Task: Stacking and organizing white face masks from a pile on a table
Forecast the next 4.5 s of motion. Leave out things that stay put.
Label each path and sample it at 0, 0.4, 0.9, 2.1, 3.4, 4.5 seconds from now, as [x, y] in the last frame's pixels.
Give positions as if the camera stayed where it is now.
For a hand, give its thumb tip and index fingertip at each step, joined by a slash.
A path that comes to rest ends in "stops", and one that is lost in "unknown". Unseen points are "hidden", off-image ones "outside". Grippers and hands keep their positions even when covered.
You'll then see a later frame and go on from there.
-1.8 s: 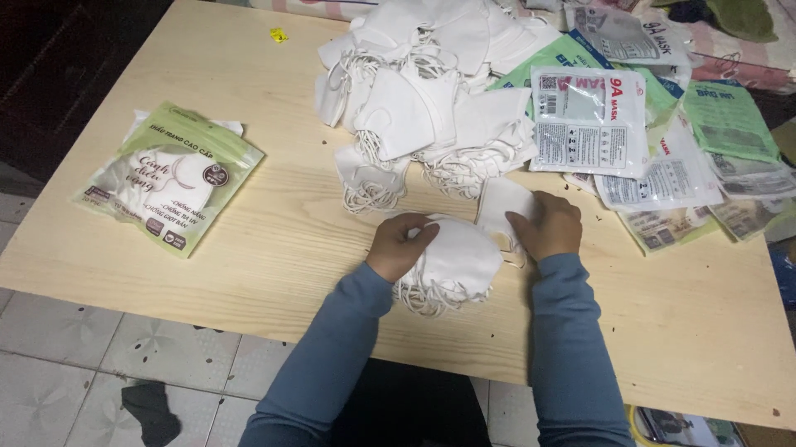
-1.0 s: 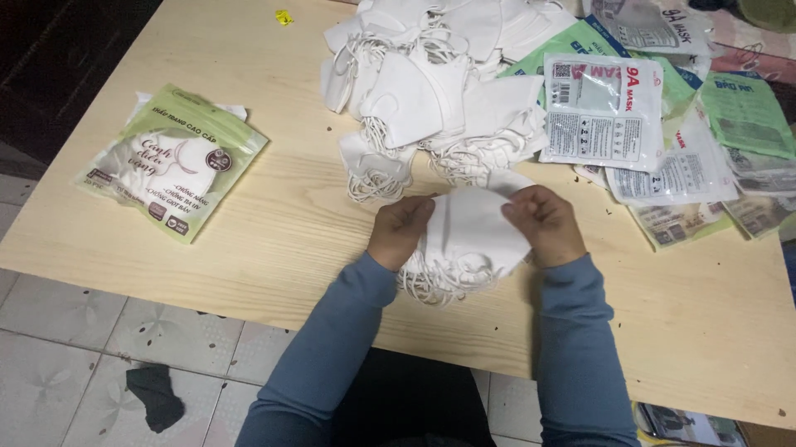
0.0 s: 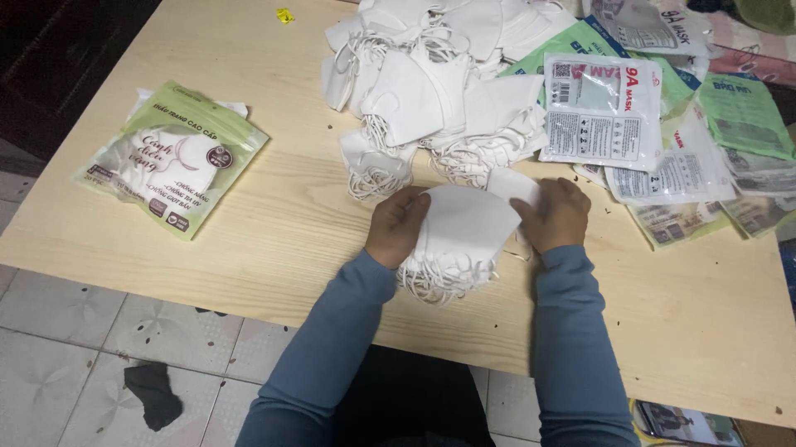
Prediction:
stack of white face masks: [454, 246] [451, 245] [445, 248] [339, 190] [437, 239] [452, 238]
bunch of white face masks: hidden hidden hidden [409, 258] [450, 173] [450, 173]
white face mask: [514, 192] [507, 198] [461, 231] hidden hidden hidden
white face mask: hidden hidden hidden hidden [496, 239] [460, 234]
left hand: [422, 195]/[430, 190] [423, 199]/[431, 197] [430, 199]/[437, 193] [334, 183]/[359, 159] [434, 200]/[444, 191] [434, 202]/[441, 192]
right hand: [516, 200]/[541, 183] [547, 186]/[555, 187] [506, 203]/[513, 197] [416, 244]/[432, 209] [493, 214]/[503, 206] [519, 191]/[550, 168]

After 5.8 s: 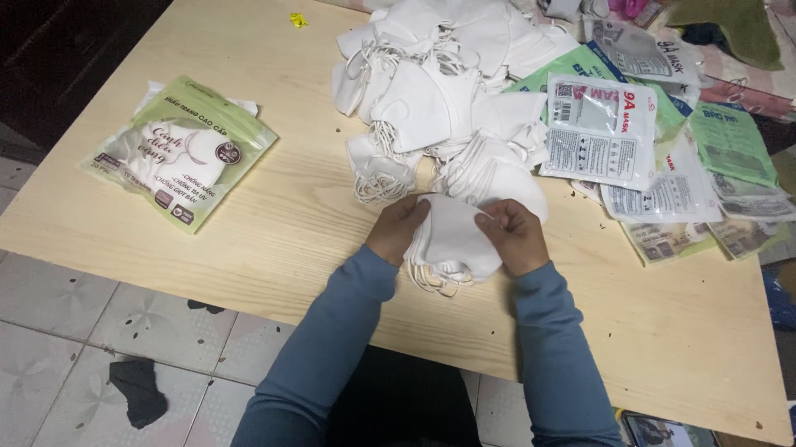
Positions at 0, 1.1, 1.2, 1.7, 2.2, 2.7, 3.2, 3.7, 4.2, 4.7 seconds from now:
white face mask: hidden [514, 199] [525, 196] [454, 236] [449, 233] hidden hidden hidden hidden hidden
white face mask: hidden hidden hidden hidden hidden hidden [504, 193] [510, 200] [459, 237] [458, 247]
left hand: [428, 199]/[432, 194] [434, 204]/[437, 197] [432, 204]/[435, 197] [432, 203]/[435, 197] [442, 208]/[441, 200] [446, 216]/[444, 204] [435, 221]/[437, 171] [434, 217]/[448, 208] [444, 203]/[445, 207] [437, 219]/[439, 220]
right hand: [481, 217]/[487, 213] [537, 194]/[550, 192] [554, 189]/[565, 191] [472, 220]/[482, 216] [469, 218]/[475, 217] [466, 218]/[464, 206] [518, 197]/[535, 185] [538, 197]/[552, 197] [479, 220]/[488, 212] [508, 211]/[536, 192]

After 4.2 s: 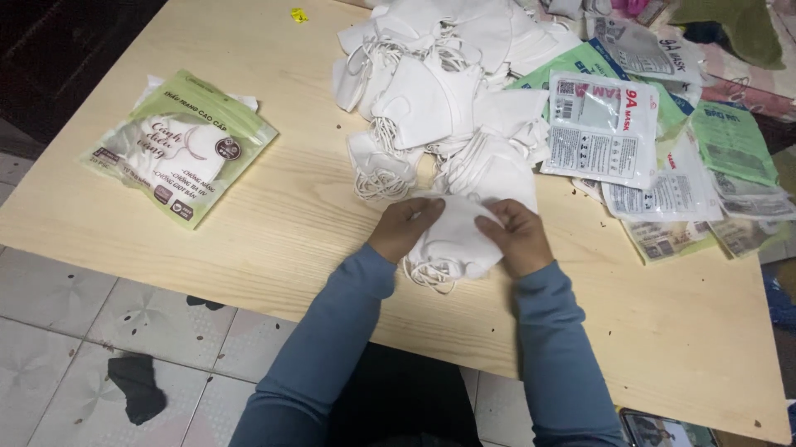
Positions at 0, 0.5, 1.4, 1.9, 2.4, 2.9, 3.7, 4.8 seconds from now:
white face mask: hidden [504, 191] [464, 236] [465, 242] hidden hidden hidden hidden
white face mask: hidden hidden hidden [502, 185] [498, 189] [498, 191] [479, 244] [467, 246]
left hand: [446, 201]/[446, 206] [438, 217]/[439, 219] [439, 199]/[446, 210] [438, 212]/[442, 218] [439, 217]/[433, 219] [440, 220]/[435, 221] [437, 205]/[441, 216] [436, 215]/[440, 216]
right hand: [480, 218]/[489, 210] [509, 209]/[537, 191] [485, 218]/[495, 217] [511, 203]/[523, 194] [501, 212]/[532, 194] [502, 212]/[528, 196] [481, 234]/[484, 225] [502, 216]/[524, 205]

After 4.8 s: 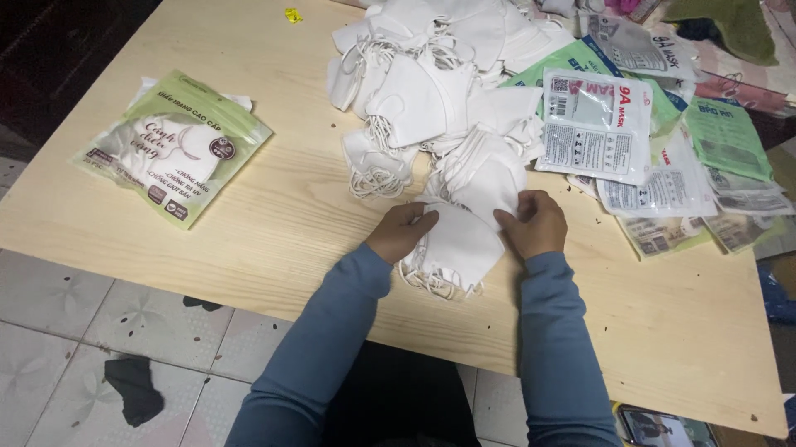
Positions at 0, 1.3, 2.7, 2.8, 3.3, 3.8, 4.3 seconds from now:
stack of white face masks: [453, 251] [452, 251] [444, 238] [444, 234] [444, 242] stops
white face mask: [493, 186] [466, 243] hidden hidden hidden hidden hidden
white face mask: hidden [497, 179] [454, 222] [451, 220] hidden hidden hidden
white face mask: hidden hidden hidden hidden [490, 175] [486, 175] [510, 189]
left hand: [432, 215]/[436, 215] [438, 214]/[440, 214] [426, 199]/[428, 191] [422, 195]/[424, 186] [424, 204]/[427, 199] [425, 208]/[427, 206] [415, 204]/[414, 201]
right hand: [498, 215]/[519, 204] [505, 198]/[539, 181] [488, 203]/[492, 204] [502, 197]/[504, 198] [504, 196]/[527, 183] [497, 197]/[518, 189] [520, 192]/[531, 187]

